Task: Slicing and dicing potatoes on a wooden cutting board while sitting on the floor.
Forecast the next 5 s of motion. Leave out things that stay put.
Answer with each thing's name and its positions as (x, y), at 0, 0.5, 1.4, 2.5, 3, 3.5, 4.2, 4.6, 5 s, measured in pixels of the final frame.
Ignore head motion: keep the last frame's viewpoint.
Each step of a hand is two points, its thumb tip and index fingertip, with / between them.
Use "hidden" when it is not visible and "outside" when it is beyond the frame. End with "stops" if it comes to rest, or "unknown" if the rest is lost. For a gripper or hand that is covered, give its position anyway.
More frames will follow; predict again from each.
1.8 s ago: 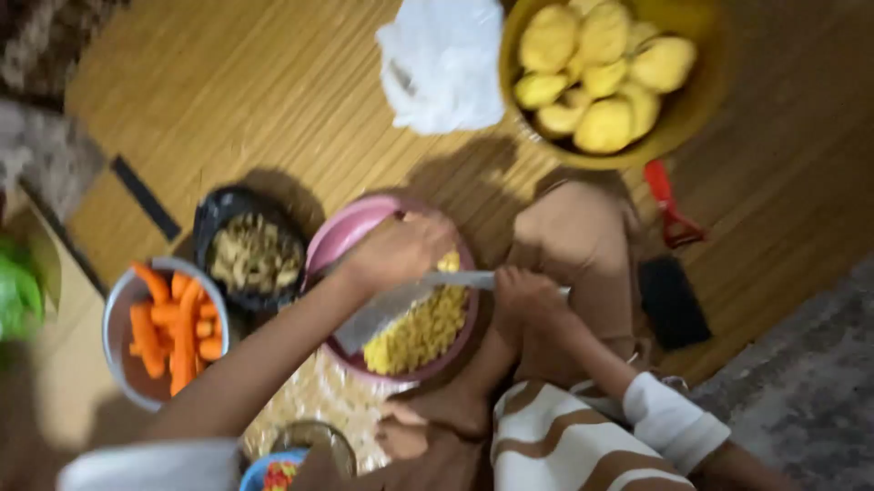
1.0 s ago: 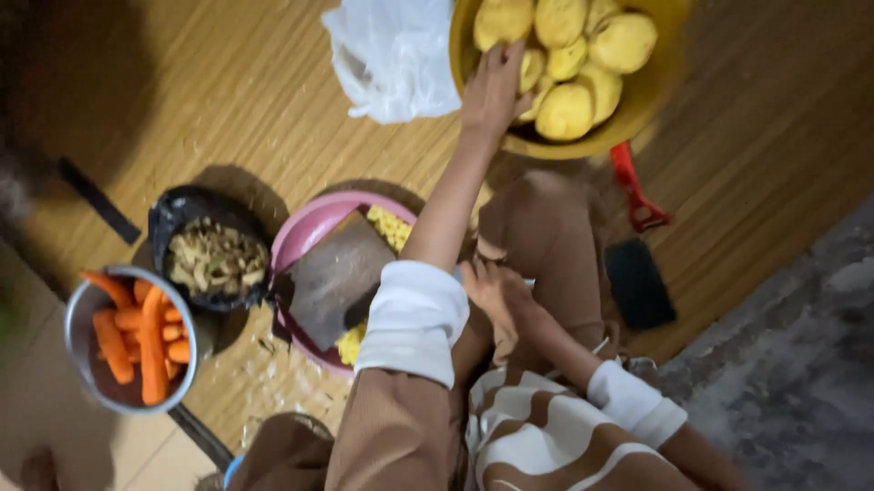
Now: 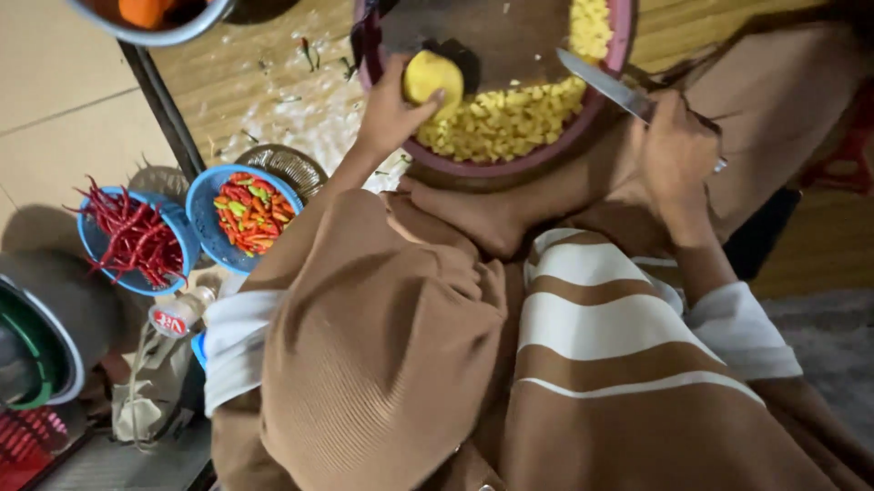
kitchen knife: (621, 94) (643, 107) (507, 54) (472, 52) (470, 43) (448, 49) (476, 53) (469, 56) (456, 43)
peeled potato: (433, 82) (450, 75) (440, 47) (439, 45) (446, 39) (440, 32) (463, 43) (458, 30) (455, 26)
left hand: (437, 95)/(410, 62) (448, 60)/(426, 37) (447, 43)/(430, 29) (443, 46)/(429, 28) (445, 43)/(436, 27) (433, 39)/(420, 27) (430, 50)/(407, 29) (435, 40)/(424, 25) (436, 41)/(421, 27)
right hand: (647, 114)/(661, 102) (663, 127)/(684, 110) (538, 96)/(552, 84) (499, 99)/(506, 63) (490, 82)/(500, 59) (486, 88)/(490, 57) (491, 80)/(505, 55) (492, 97)/(501, 72) (484, 86)/(492, 62)

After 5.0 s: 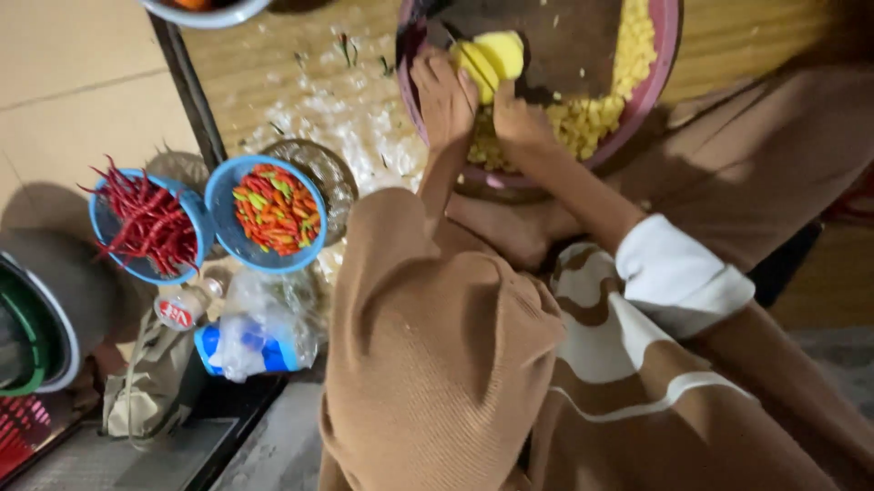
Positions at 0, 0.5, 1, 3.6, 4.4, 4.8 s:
kitchen knife: (481, 74) (490, 84) (476, 83) (479, 89) (457, 58) (454, 61)
peeled potato: (488, 63) (482, 62) (483, 61) (473, 67) (467, 43) (470, 40)
left hand: (463, 73)/(450, 60) (454, 71)/(446, 61) (455, 69)/(446, 64) (416, 57)/(367, 36) (434, 64)/(429, 62) (448, 66)/(437, 59)
right hand: (507, 115)/(515, 92) (522, 127)/(533, 104) (516, 125)/(510, 90) (496, 131)/(513, 103) (491, 113)/(498, 83) (495, 114)/(491, 78)

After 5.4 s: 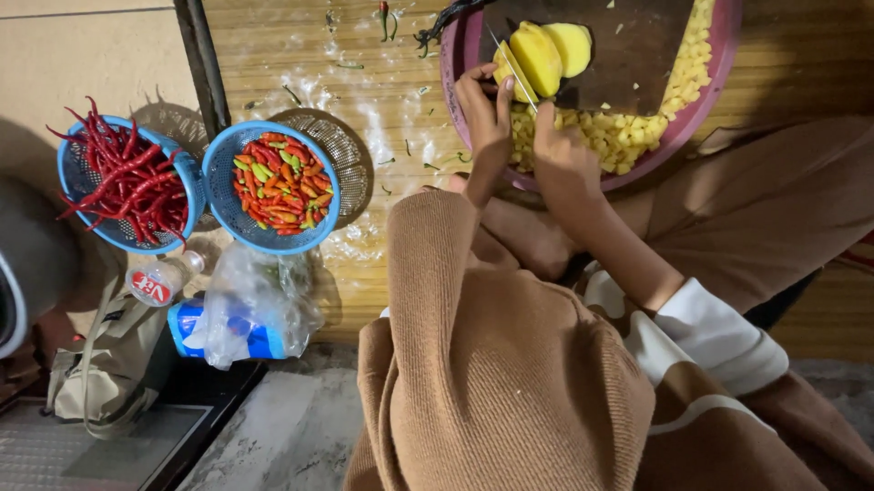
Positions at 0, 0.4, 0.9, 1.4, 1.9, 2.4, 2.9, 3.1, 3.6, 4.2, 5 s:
kitchen knife: (519, 75) (514, 68) (516, 67) (520, 71) (516, 79) (521, 65) (536, 65) (532, 64) (545, 73) (532, 65) (506, 56)
peeled potato: (538, 59) (532, 51) (537, 49) (542, 49) (542, 50) (539, 47) (553, 44) (551, 45) (555, 45) (550, 49) (548, 43)
right hand: (559, 132)/(557, 108) (548, 114)/(552, 103) (549, 105)/(558, 80) (545, 141)/(560, 103) (545, 141)/(553, 107) (540, 119)/(550, 98) (548, 121)/(551, 101) (546, 118)/(548, 101) (551, 107)/(552, 99) (535, 100)/(549, 102) (535, 104)/(544, 87)

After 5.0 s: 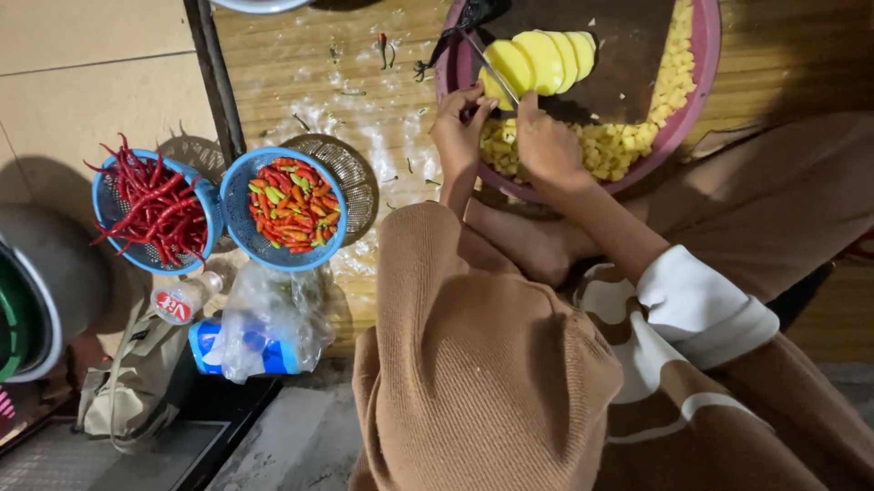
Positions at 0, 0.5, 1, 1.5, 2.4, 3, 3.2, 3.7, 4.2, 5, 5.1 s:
kitchen knife: (497, 79) (496, 82) (486, 80) (479, 86) (470, 80) (483, 91) (494, 94) (585, 78) (636, 70) (634, 80) (629, 88)
peeled potato: (535, 65) (541, 63) (537, 61) (533, 67) (524, 67) (527, 64) (529, 65) (519, 58) stops
small stack of potato end slices: hidden hidden hidden hidden hidden hidden (484, 118) (508, 124) (583, 94) (607, 82) (607, 81)
left hand: (493, 103)/(483, 90) (492, 105)/(482, 96) (487, 107)/(479, 96) (484, 115)/(476, 102) (485, 107)/(465, 94) (493, 119)/(475, 103) (486, 120)/(475, 103) (505, 125)/(502, 105) (579, 114)/(565, 69) (606, 101)/(600, 75) (604, 98)/(601, 72)
right hand: (526, 122)/(535, 105) (527, 128)/(536, 101) (513, 113)/(524, 94) (508, 110)/(517, 101) (504, 131)/(502, 98) (511, 139)/(508, 108) (517, 133)/(517, 103) (578, 120)/(575, 124) (627, 98)/(624, 139) (639, 137)/(648, 117) (632, 142)/(642, 115)

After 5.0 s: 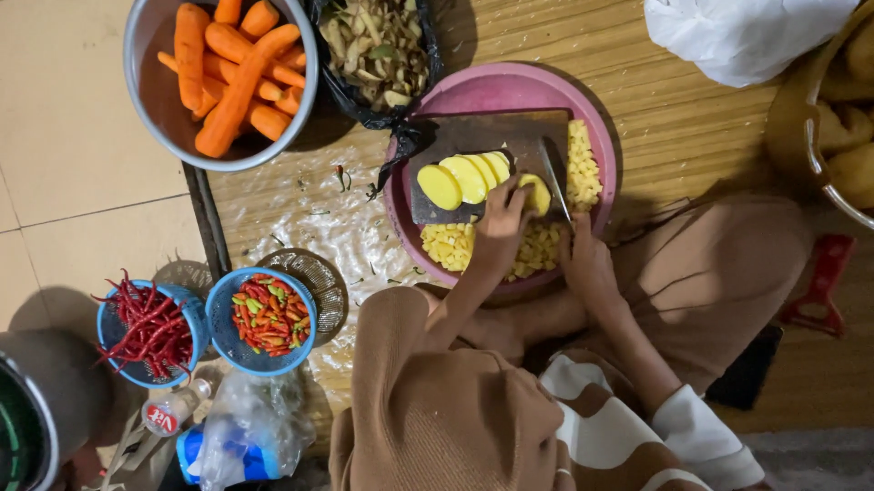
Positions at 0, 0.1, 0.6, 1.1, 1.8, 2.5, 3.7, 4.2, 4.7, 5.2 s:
kitchen knife: (557, 191) (554, 197) (552, 199) (557, 198) (546, 181) (544, 184) (545, 179) (539, 185) (535, 183) (562, 181)
right hand: (568, 235)/(573, 219) (563, 239)/(568, 217) (562, 240)/(567, 223) (567, 251)/(571, 234) (558, 230)/(563, 207) (556, 229)/(559, 210) (563, 231)/(564, 208) (555, 228)/(560, 206) (548, 223)/(556, 200) (568, 237)/(575, 224)

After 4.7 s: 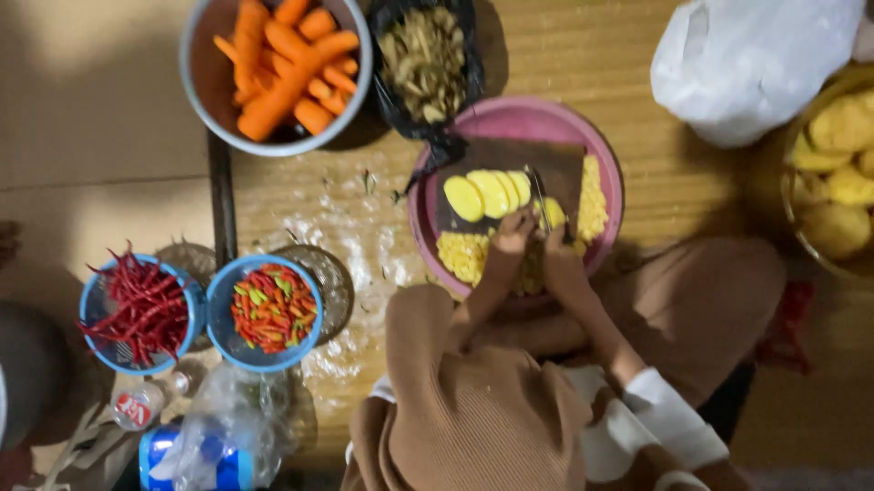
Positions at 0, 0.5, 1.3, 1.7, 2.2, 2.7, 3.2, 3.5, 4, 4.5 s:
kitchen knife: (542, 209) (572, 207) (586, 214) (566, 240) (570, 258) (612, 234) (596, 234) (575, 228) (572, 224) (559, 205)
small stack of potato end slices: (549, 214) (554, 219) (567, 216) (572, 209) (567, 209) stops
left hand: (541, 229)/(537, 219) (538, 219)/(540, 214) (556, 212)/(560, 196) (580, 221)/(568, 221) (577, 226)/(569, 230) (568, 222)/(550, 218) (565, 226)/(550, 206) (565, 205)/(549, 209) (551, 213)/(545, 213) (554, 222)/(545, 216)
right hand: (550, 247)/(560, 225) (573, 258)/(580, 247) (584, 256)/(595, 245) (562, 267)/(571, 254) (583, 287)/(587, 274) (625, 276)/(633, 266) (604, 276)/(611, 272) (581, 287)/(591, 265) (580, 278)/(587, 254) (576, 246)/(573, 237)

